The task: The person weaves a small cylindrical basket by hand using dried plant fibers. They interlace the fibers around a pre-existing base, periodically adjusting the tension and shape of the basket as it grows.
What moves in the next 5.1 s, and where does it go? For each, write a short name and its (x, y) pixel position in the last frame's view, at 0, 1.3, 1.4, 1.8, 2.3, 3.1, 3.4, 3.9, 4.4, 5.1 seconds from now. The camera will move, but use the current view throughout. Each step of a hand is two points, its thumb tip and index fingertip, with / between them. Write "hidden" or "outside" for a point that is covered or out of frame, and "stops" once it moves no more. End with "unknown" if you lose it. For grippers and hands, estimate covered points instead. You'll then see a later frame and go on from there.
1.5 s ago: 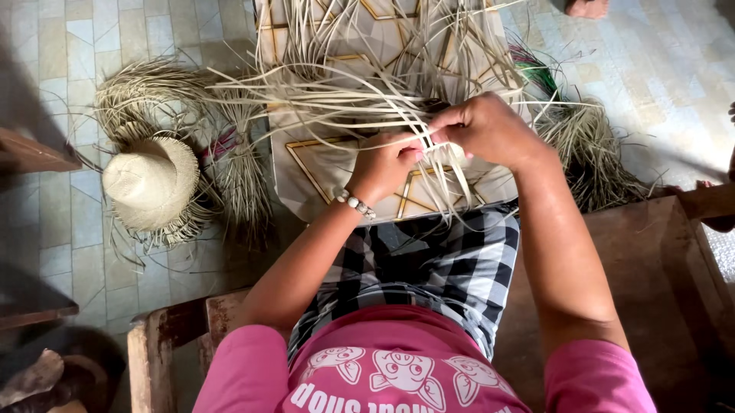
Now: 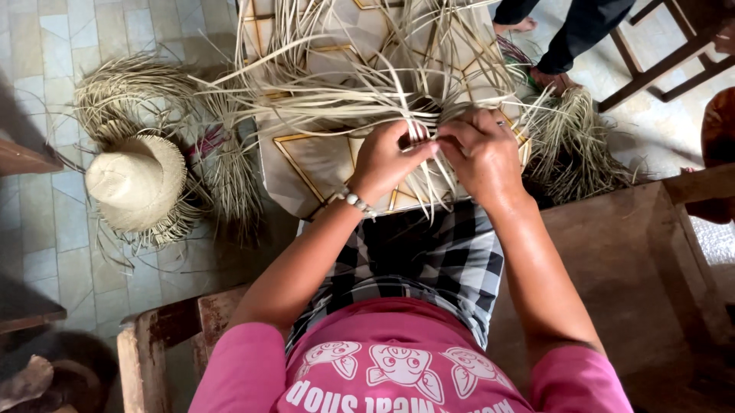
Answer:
left hand: (431, 149)/(418, 141) (425, 145)/(412, 143) (420, 144)/(412, 140) (409, 142)/(410, 140) (402, 143)/(405, 140) (404, 142)/(409, 132) (412, 143)/(412, 136) (404, 137)/(409, 136) (401, 136)/(404, 134) (420, 138)/(418, 141)
right hand: (438, 138)/(441, 130) (447, 118)/(434, 112) (440, 127)/(426, 120) (431, 123)/(429, 129) (426, 135)/(432, 134) (430, 132)/(436, 132) (442, 139)/(449, 133) (453, 138)/(457, 132) (455, 137)/(467, 129) (456, 137)/(474, 134)

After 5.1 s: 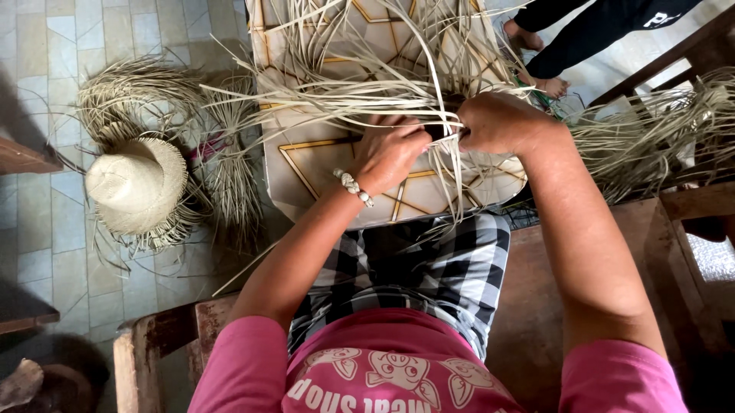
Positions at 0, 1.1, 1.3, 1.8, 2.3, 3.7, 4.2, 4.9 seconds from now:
partly woven straw basket: (455, 133) (453, 135) (452, 137) (448, 136) (459, 143) (477, 147) (476, 143) (481, 147)
left hand: (424, 146)/(423, 148) (434, 160)/(431, 138) (433, 148)/(434, 140) (425, 148)/(424, 146) (437, 170)/(437, 165) (442, 171)/(443, 169) (446, 176)/(446, 179) (449, 179)/(448, 183)
right hand: (459, 146)/(478, 143) (444, 153)/(464, 149) (443, 143)/(438, 141) (428, 142)/(446, 146) (419, 125)/(429, 131) (460, 164)/(463, 176) (474, 160)/(467, 171) (462, 172)/(454, 167)

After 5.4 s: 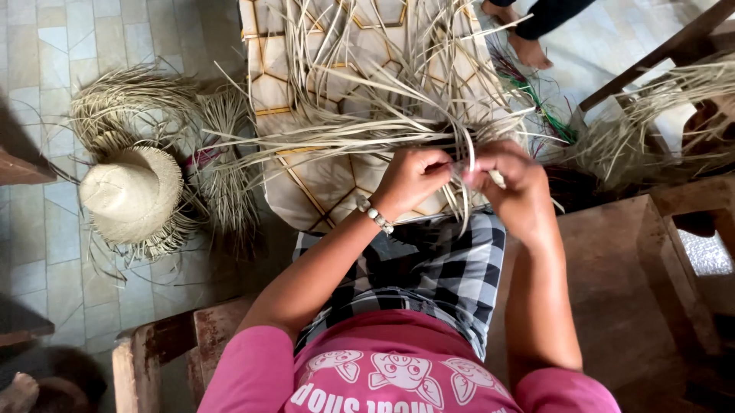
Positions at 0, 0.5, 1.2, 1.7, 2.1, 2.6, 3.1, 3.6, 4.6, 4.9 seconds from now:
partly woven straw basket: (473, 142) (482, 145) (482, 148) (480, 146) (476, 142) (475, 149) (466, 145) (476, 145) (427, 157) (430, 152)
left hand: (456, 173)/(454, 172) (449, 169)/(450, 168) (442, 165)/(452, 164) (445, 171)/(440, 170) (447, 160)/(439, 150) (445, 154)/(443, 163) (445, 164)/(443, 164) (437, 168)/(436, 166) (410, 165)/(401, 159) (403, 159)/(399, 159)
right hand: (460, 179)/(465, 172) (465, 195)/(467, 188) (446, 175)/(452, 175) (437, 183)/(445, 178) (449, 149)/(444, 153) (480, 127)/(498, 117) (445, 136)/(451, 130) (473, 178)/(476, 182) (410, 137)/(401, 144) (420, 144)/(423, 131)

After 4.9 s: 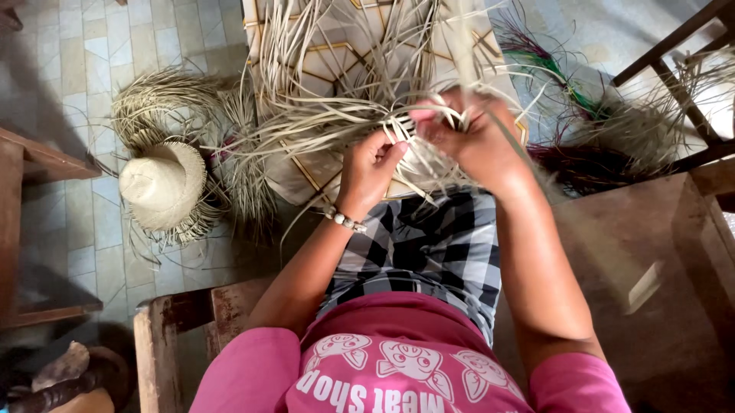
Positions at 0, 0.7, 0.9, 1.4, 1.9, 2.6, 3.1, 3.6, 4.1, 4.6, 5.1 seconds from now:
partly woven straw basket: (427, 140) (417, 139) (417, 142) (439, 140) (446, 142) (440, 146) (432, 143) (442, 144) (454, 131) (453, 136) (462, 138)
left hand: (404, 148)/(400, 149) (406, 163)/(400, 160) (410, 160)/(407, 157) (413, 161)/(411, 162) (411, 163)/(418, 159) (422, 158)/(408, 165) (425, 157)/(418, 157) (421, 154)/(420, 155) (425, 155)/(418, 152) (433, 153)/(427, 150) (447, 142)/(432, 145)
right hand: (411, 131)/(414, 118) (403, 145)/(408, 140) (403, 148)/(403, 147) (449, 165)/(459, 151) (425, 182)/(427, 173) (429, 143)/(428, 130) (432, 151)/(433, 143) (451, 157)/(463, 151) (436, 167)/(439, 167) (489, 111)/(480, 77) (433, 185)/(454, 157)

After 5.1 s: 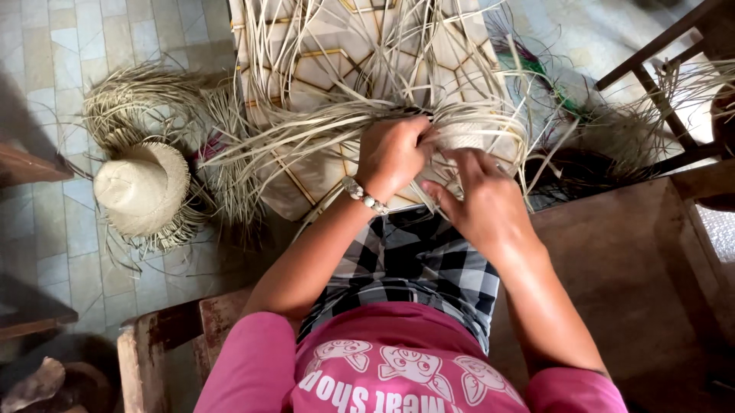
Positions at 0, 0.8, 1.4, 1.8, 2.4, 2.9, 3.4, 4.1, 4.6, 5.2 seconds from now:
partly woven straw basket: (454, 138) (430, 158) (428, 154) (434, 149) (435, 138) (425, 138) (437, 132) (453, 137) (433, 143) (435, 144)
left hand: (438, 141)/(423, 145) (350, 150)/(354, 141) (392, 173)/(393, 167) (305, 184)/(307, 182) (428, 156)/(409, 158) (427, 158)/(406, 162) (429, 126)/(401, 69) (435, 116)/(367, 41) (442, 256)/(446, 255) (406, 155)/(409, 160)
right hand: (426, 185)/(447, 157) (440, 172)/(441, 153) (412, 159)/(413, 158) (421, 152)/(423, 152) (423, 128)/(416, 134) (410, 130)/(414, 130) (429, 117)/(439, 128) (349, 282)/(319, 248) (427, 148)/(424, 139) (422, 149)/(422, 145)

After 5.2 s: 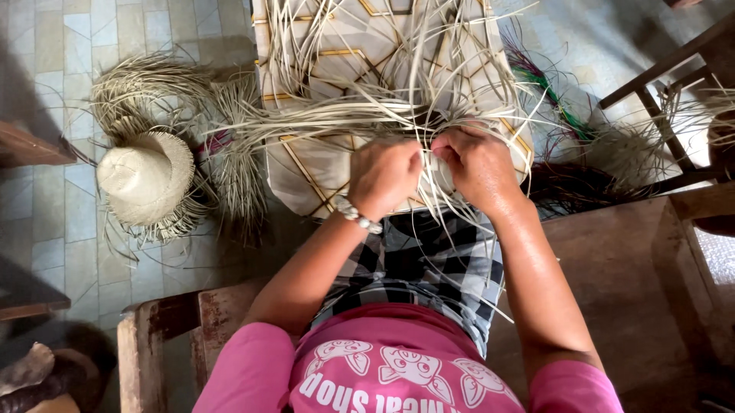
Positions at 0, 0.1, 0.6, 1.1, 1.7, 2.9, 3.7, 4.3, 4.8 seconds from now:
partly woven straw basket: (448, 149) (451, 149) (459, 144) (475, 145) (473, 146) (463, 141) (461, 145) (465, 137) (469, 141)
left hand: (418, 158)/(420, 163) (382, 159)/(387, 164) (382, 150)/(395, 136) (441, 160)/(439, 161) (440, 169)/(446, 170) (432, 167)/(434, 167) (432, 166)/(433, 163) (432, 161)/(435, 159) (436, 161)/(440, 155)
right hand: (435, 153)/(435, 149) (441, 149)/(442, 146) (458, 144)/(455, 139) (465, 159)/(467, 177) (452, 159)/(456, 166) (439, 156)/(437, 144) (433, 152)/(432, 151) (440, 174)/(433, 177) (445, 173)/(446, 168)

